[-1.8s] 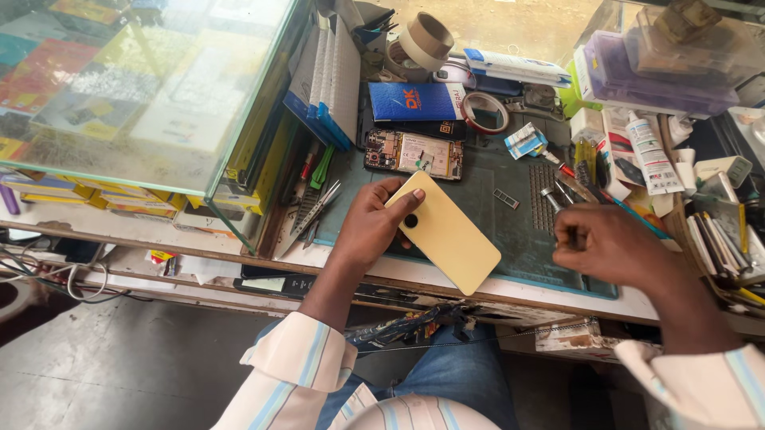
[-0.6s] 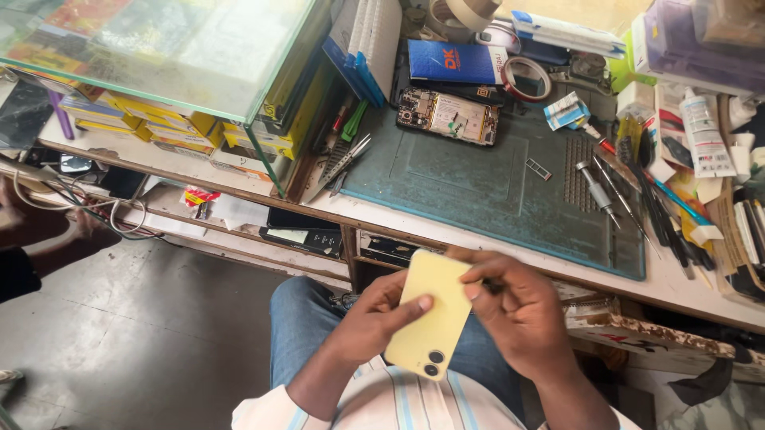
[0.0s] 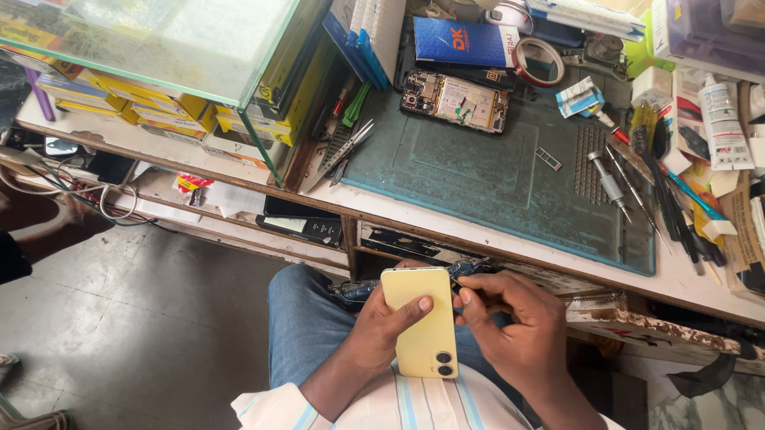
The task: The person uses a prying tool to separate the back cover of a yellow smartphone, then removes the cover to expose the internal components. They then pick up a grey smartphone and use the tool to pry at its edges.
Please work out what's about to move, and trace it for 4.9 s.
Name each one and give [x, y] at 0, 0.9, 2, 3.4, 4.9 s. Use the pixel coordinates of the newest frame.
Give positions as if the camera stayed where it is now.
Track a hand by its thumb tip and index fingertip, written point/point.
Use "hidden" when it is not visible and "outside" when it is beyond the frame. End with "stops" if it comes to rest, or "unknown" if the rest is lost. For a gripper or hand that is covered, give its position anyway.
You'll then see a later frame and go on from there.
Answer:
yellow smartphone: [423, 322] [427, 323] [430, 333] stops
left hand: [428, 297]/[441, 279] [432, 299]/[445, 287] [446, 313]/[462, 302] [409, 278]/[472, 299] [403, 263]/[467, 270]
right hand: [466, 295]/[464, 280] [464, 290]/[462, 274] [479, 305]/[472, 288] [486, 292]/[479, 284] [469, 275]/[468, 265]

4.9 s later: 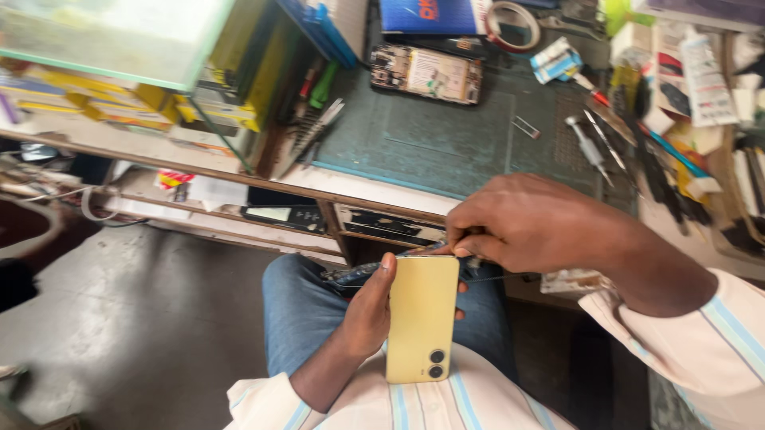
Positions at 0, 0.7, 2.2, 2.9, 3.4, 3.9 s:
yellow smartphone: [422, 319] [365, 311] [397, 313] [404, 319] [401, 316] [397, 317]
light blue flat prying tool: hidden hidden [711, 98] outside hidden hidden
small metal SIM ejector pin: hidden [369, 243] [392, 240] stops
left hand: [386, 249]/[453, 251] [332, 257]/[357, 253] [385, 254]/[387, 277] [394, 255]/[396, 280] [398, 256]/[396, 280] [392, 254]/[389, 283]
right hand: [453, 256]/[452, 246] [441, 246]/[440, 227] [703, 106]/[714, 98] outside [637, 107]/[654, 100] [648, 106]/[666, 82]

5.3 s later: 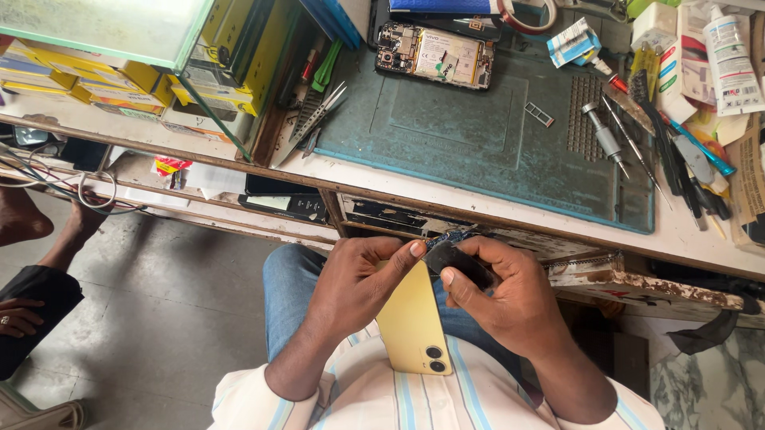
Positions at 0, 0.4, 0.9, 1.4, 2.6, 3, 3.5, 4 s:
black flat prying tool: [460, 265] [461, 265] [463, 267] [460, 272] [461, 271] [465, 276] [473, 279] [472, 276]
left hand: [420, 247]/[416, 277] [422, 247]/[420, 272] [425, 246]/[415, 283] [425, 248]/[420, 278] [430, 250]/[422, 277] [433, 250]/[425, 270] [437, 249]/[427, 268] [436, 249]/[431, 260]
right hand: [445, 276]/[442, 265] [444, 277]/[441, 262] [447, 277]/[443, 265] [444, 282]/[439, 274] [445, 272]/[453, 278] [444, 274]/[452, 276] [451, 275]/[454, 262] [449, 272]/[457, 265]

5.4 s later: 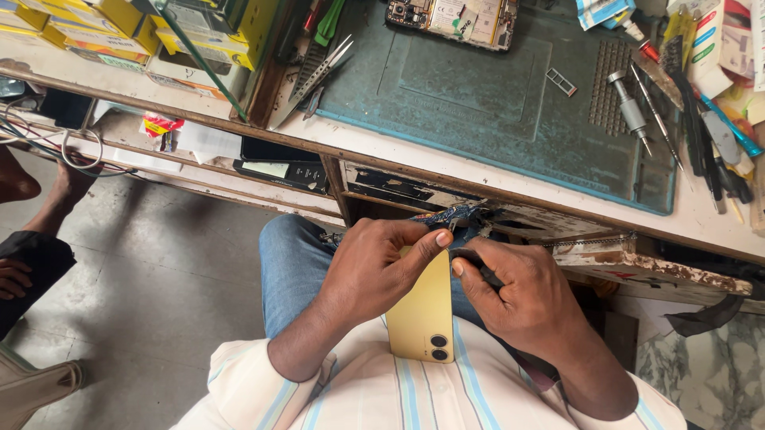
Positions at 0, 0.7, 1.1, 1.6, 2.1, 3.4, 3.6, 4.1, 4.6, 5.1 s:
yellow smartphone: [420, 305] [420, 304] [419, 301] [425, 302] [427, 302] [434, 302] [425, 304] [405, 287] [434, 291] [440, 295]
black flat prying tool: [482, 268] [478, 284] [478, 295] [492, 277] [491, 280] [511, 287] [497, 277] [473, 265] [508, 283] [520, 280]
small metal SIM ejector pin: [452, 225] [456, 228] [458, 225] [469, 230] [472, 228] hidden hidden [590, 122] stops
left hand: [450, 237]/[436, 249] [452, 237]/[433, 256] [452, 235]/[435, 251] [461, 238]/[439, 258] [464, 238]/[445, 252] [462, 275]/[443, 238] [447, 268]/[435, 241] [436, 269]/[404, 225] [473, 305]/[429, 234] [476, 315]/[436, 234]
right hand: [457, 267]/[459, 257] [456, 283]/[465, 284] [456, 301]/[474, 307] [462, 272]/[467, 273] [481, 235]/[479, 213] [625, 102]/[627, 88] [636, 100]/[648, 102] [458, 278]/[459, 255] [485, 274]/[486, 277] [494, 272]/[497, 267]

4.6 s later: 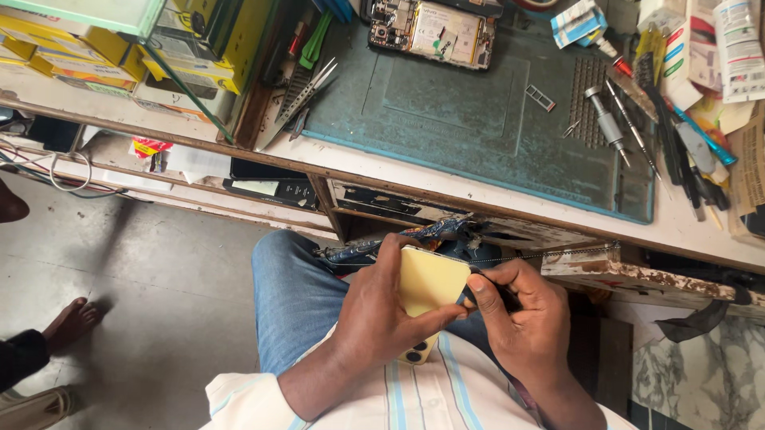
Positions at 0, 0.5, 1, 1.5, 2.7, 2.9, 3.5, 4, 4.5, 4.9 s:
yellow smartphone: [423, 301] [429, 304] [457, 309] [475, 311] [415, 303] [387, 298] [390, 309] [400, 312] [404, 314] [405, 314]
black flat prying tool: [496, 290] [507, 288] [511, 281] [539, 288] [511, 307] [479, 330] [465, 328] [458, 307] [451, 292] [449, 285]
left hand: [462, 314]/[417, 244] [465, 323]/[424, 243] [486, 343]/[457, 267] [488, 340]/[458, 277] [403, 297]/[396, 267] [387, 280]/[374, 252] [403, 300]/[390, 275] [415, 307]/[392, 287] [419, 313]/[397, 289] [420, 313]/[400, 287]
right hand: [473, 282]/[474, 285] [481, 280]/[485, 275] [475, 279]/[485, 274] [508, 288]/[517, 275] [489, 311]/[487, 304] [457, 333]/[457, 328] [439, 324]/[447, 329] [429, 303]/[436, 307] [421, 288]/[429, 289] [419, 282]/[428, 283]

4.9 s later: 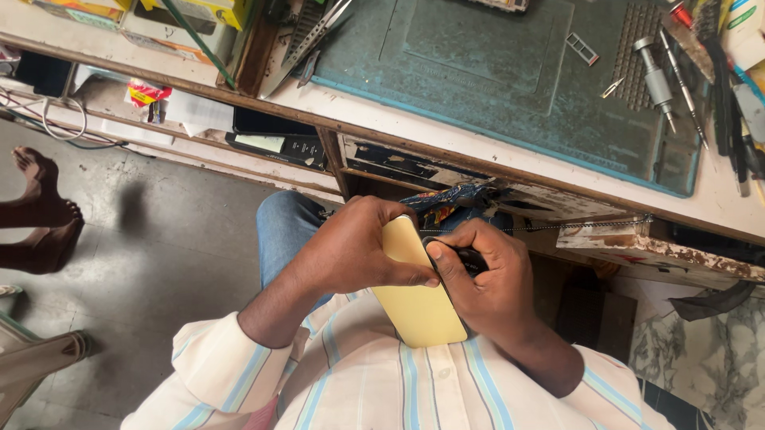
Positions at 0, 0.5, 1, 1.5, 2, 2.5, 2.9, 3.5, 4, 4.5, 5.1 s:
yellow smartphone: [414, 284] [421, 289] [433, 300] [445, 280] [454, 295] [462, 299] [465, 294] [483, 276] [481, 276] [457, 270] [432, 262]
black flat prying tool: [463, 257] [472, 265] [482, 243] [515, 230] [521, 245] [505, 238] [504, 227] [539, 210] [543, 239] [514, 264] [481, 279]
left hand: [429, 285]/[409, 255] [437, 290]/[412, 257] [457, 310]/[441, 262] [495, 256]/[457, 193] [505, 278]/[461, 242] [511, 288]/[479, 240] [510, 283]/[473, 226] [524, 287]/[482, 201] [519, 292]/[480, 211] [487, 252]/[455, 194] [459, 243]/[441, 198]
right hand: [431, 252]/[440, 253] [437, 253]/[448, 260] [448, 234]/[459, 238] [485, 226]/[495, 226] [484, 246]/[492, 241] [466, 248]/[481, 240] [467, 237]/[478, 230] [502, 214]/[505, 206] [530, 240]/[519, 214] [496, 269]/[507, 204] [444, 293]/[462, 227]

